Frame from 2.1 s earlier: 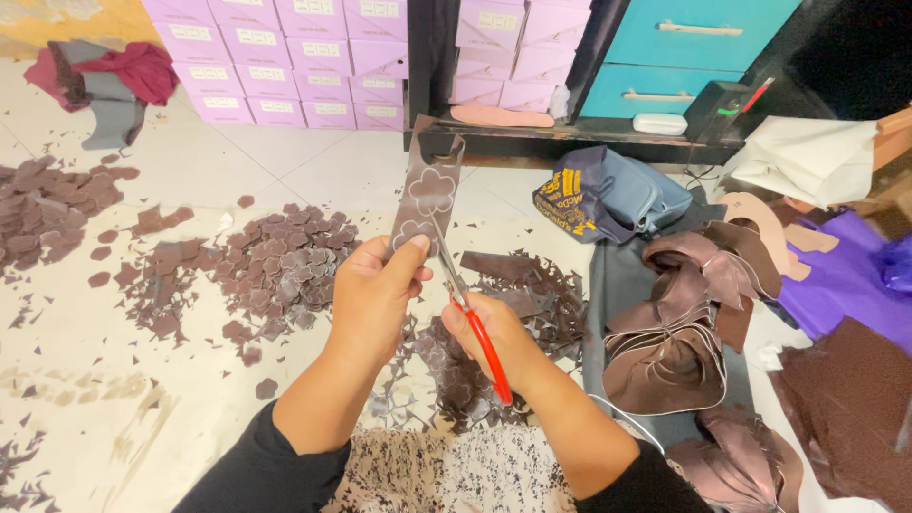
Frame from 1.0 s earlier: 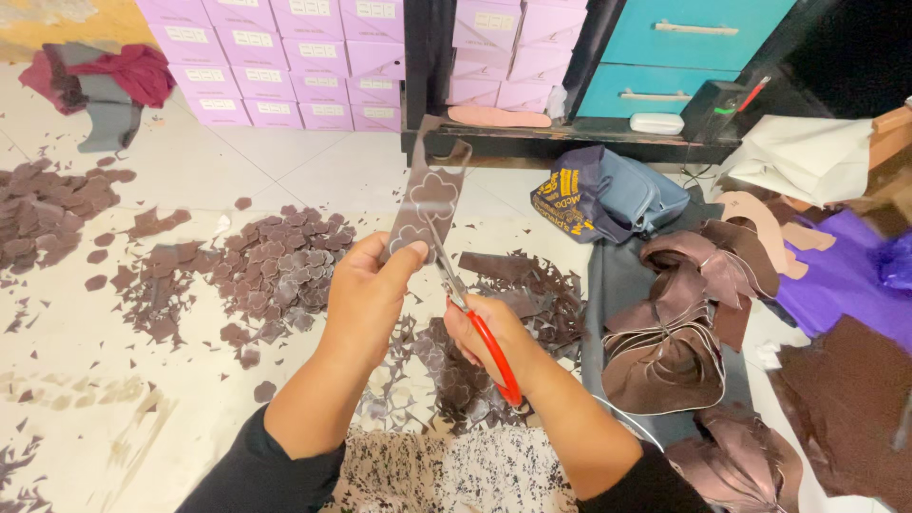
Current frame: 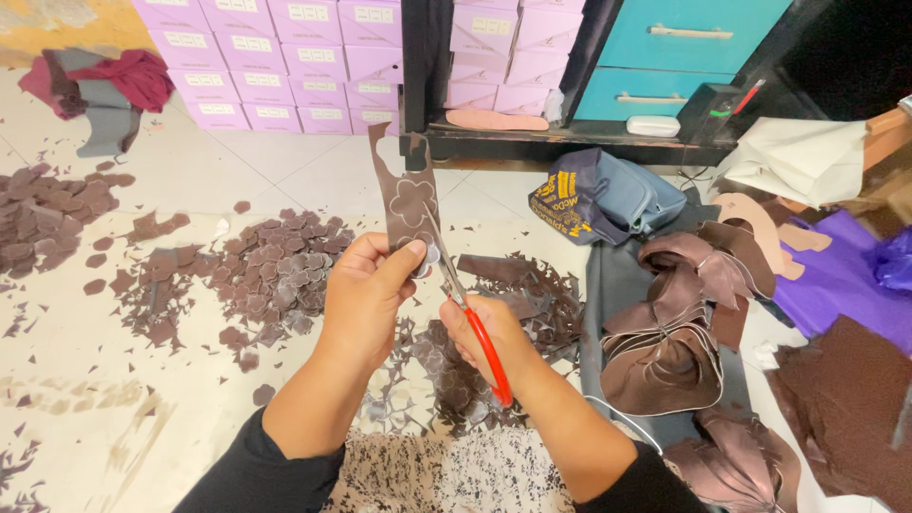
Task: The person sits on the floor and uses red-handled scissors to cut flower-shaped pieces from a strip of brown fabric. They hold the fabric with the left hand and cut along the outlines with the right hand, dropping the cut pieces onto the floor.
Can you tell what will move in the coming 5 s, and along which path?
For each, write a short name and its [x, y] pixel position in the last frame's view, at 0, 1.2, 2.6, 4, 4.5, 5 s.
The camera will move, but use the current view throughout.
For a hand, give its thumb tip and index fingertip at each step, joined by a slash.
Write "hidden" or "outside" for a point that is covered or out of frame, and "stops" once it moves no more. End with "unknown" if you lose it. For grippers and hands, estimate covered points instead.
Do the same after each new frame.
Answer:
left hand: [417, 247]/[410, 250] [419, 248]/[415, 243] [422, 252]/[427, 240] [430, 255]/[438, 249] [432, 255]/[441, 252] [417, 250]/[428, 249]
right hand: [447, 303]/[455, 333] [445, 307]/[461, 336] [444, 303]/[456, 331] [443, 302]/[439, 323] [448, 300]/[445, 322] [441, 308]/[451, 332]

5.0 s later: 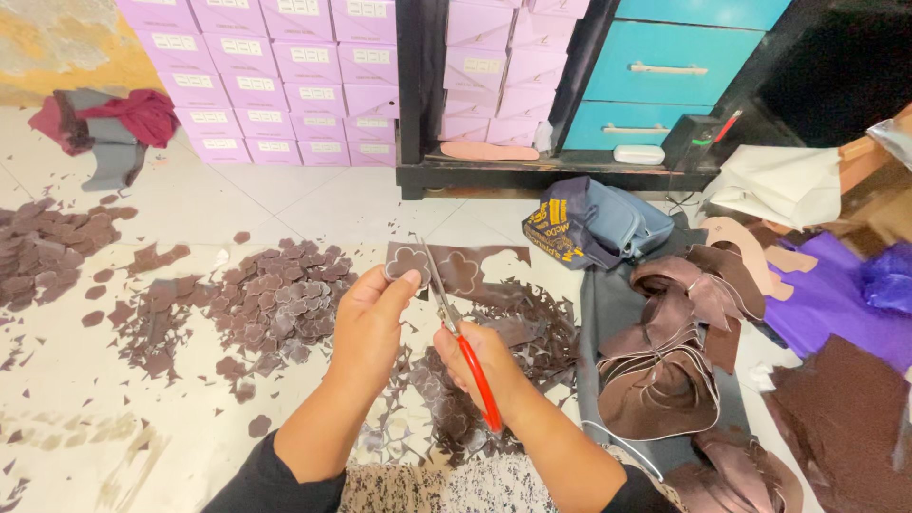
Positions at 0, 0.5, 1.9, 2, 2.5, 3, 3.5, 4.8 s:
left hand: [413, 277]/[424, 276] [410, 278]/[424, 273] [411, 277]/[414, 269] [412, 273]/[411, 266] [433, 286]/[434, 280] [432, 287]/[432, 288] [434, 288]/[431, 290] [421, 279]/[417, 284]
right hand: [437, 334]/[448, 358] [437, 337]/[446, 359] [447, 335]/[454, 362] [448, 338]/[457, 365] [457, 340]/[448, 360] [462, 347]/[453, 365] [461, 347]/[460, 365] [448, 332]/[459, 360]

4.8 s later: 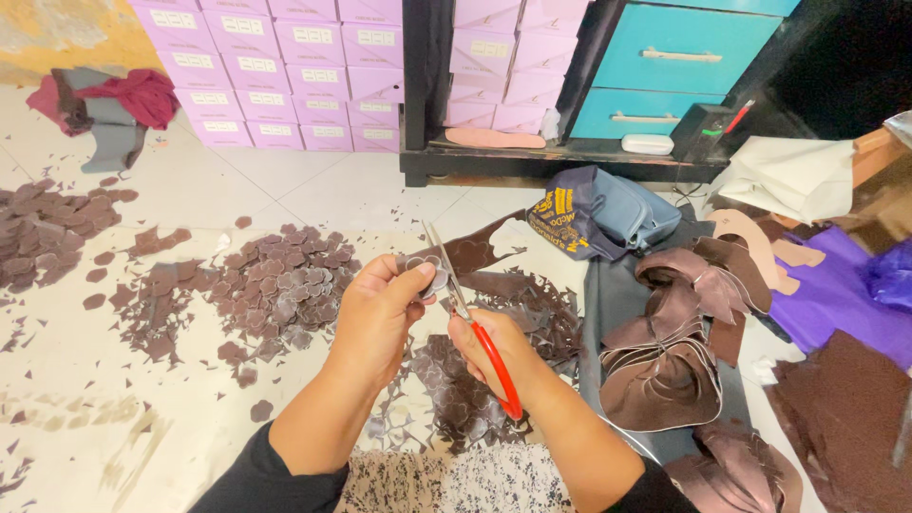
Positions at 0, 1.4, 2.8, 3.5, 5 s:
left hand: [425, 267]/[421, 272] [431, 272]/[436, 269] [419, 268]/[421, 274] [425, 266]/[430, 264] [431, 267]/[444, 266]

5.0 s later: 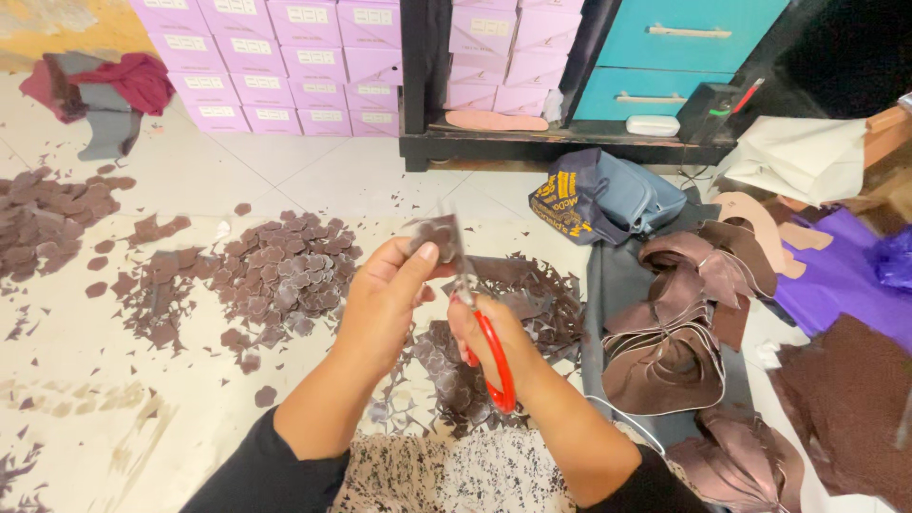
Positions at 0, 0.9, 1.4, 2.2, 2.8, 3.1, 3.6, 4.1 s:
left hand: [431, 253]/[444, 251] [429, 253]/[436, 256] [418, 251]/[425, 260] [430, 255]/[444, 249] [425, 257]/[440, 249] [424, 255]/[437, 257] [427, 258]/[440, 255] [425, 254]/[427, 254]
right hand: [456, 307]/[455, 331] [456, 306]/[457, 336] [451, 312]/[458, 342] [455, 313]/[454, 340] [451, 316]/[445, 333] [451, 312]/[448, 334] [452, 318]/[445, 332] [453, 326]/[449, 342]

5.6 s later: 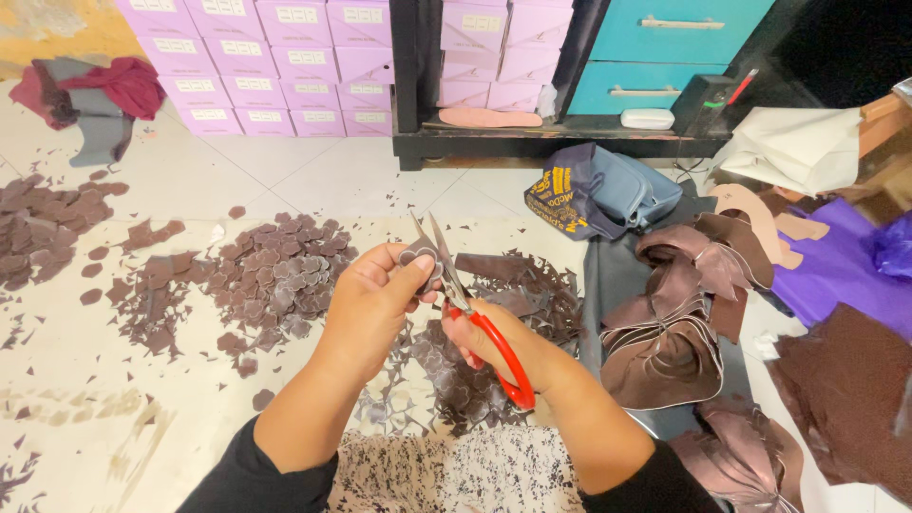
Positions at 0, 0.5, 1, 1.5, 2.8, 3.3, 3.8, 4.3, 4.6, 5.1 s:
left hand: [426, 262]/[429, 265] [422, 259]/[424, 259] [419, 256]/[421, 257] [420, 253]/[424, 251] [414, 256]/[415, 253] [411, 249]/[416, 257] [415, 250]/[419, 265] [415, 248]/[420, 261] [409, 245]/[414, 256] [429, 251]/[433, 252]
right hand: [451, 324]/[451, 339] [454, 321]/[457, 338] [452, 312]/[457, 342] [445, 309]/[454, 339] [448, 312]/[466, 343] [451, 309]/[456, 338] [446, 312]/[453, 341] [452, 305]/[458, 340] stops

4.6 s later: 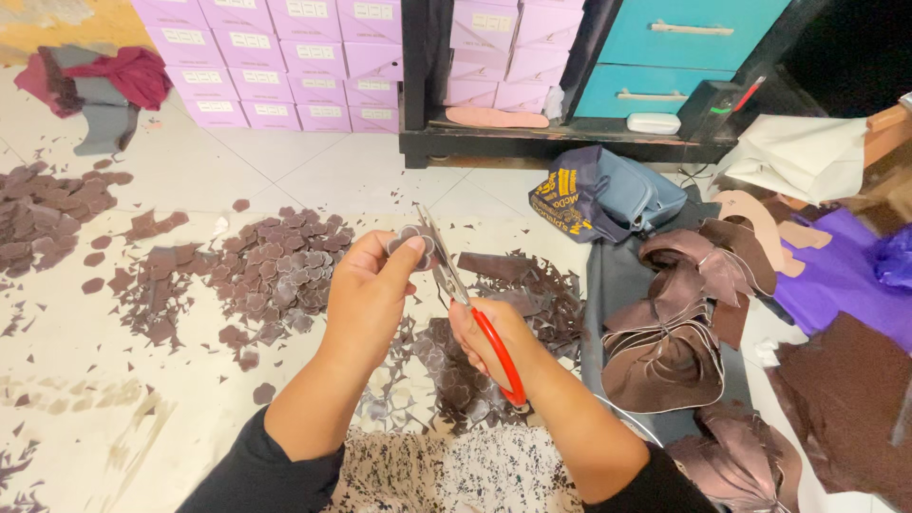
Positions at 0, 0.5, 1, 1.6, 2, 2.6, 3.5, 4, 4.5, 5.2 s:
left hand: [416, 242]/[420, 253] [436, 249]/[440, 250] [437, 252]/[444, 251] [430, 252]/[439, 250] [426, 254]/[433, 250] [417, 248]/[424, 248] [417, 250]/[426, 245] [411, 248]/[417, 244] [430, 258]/[429, 254] [439, 258]/[433, 267]

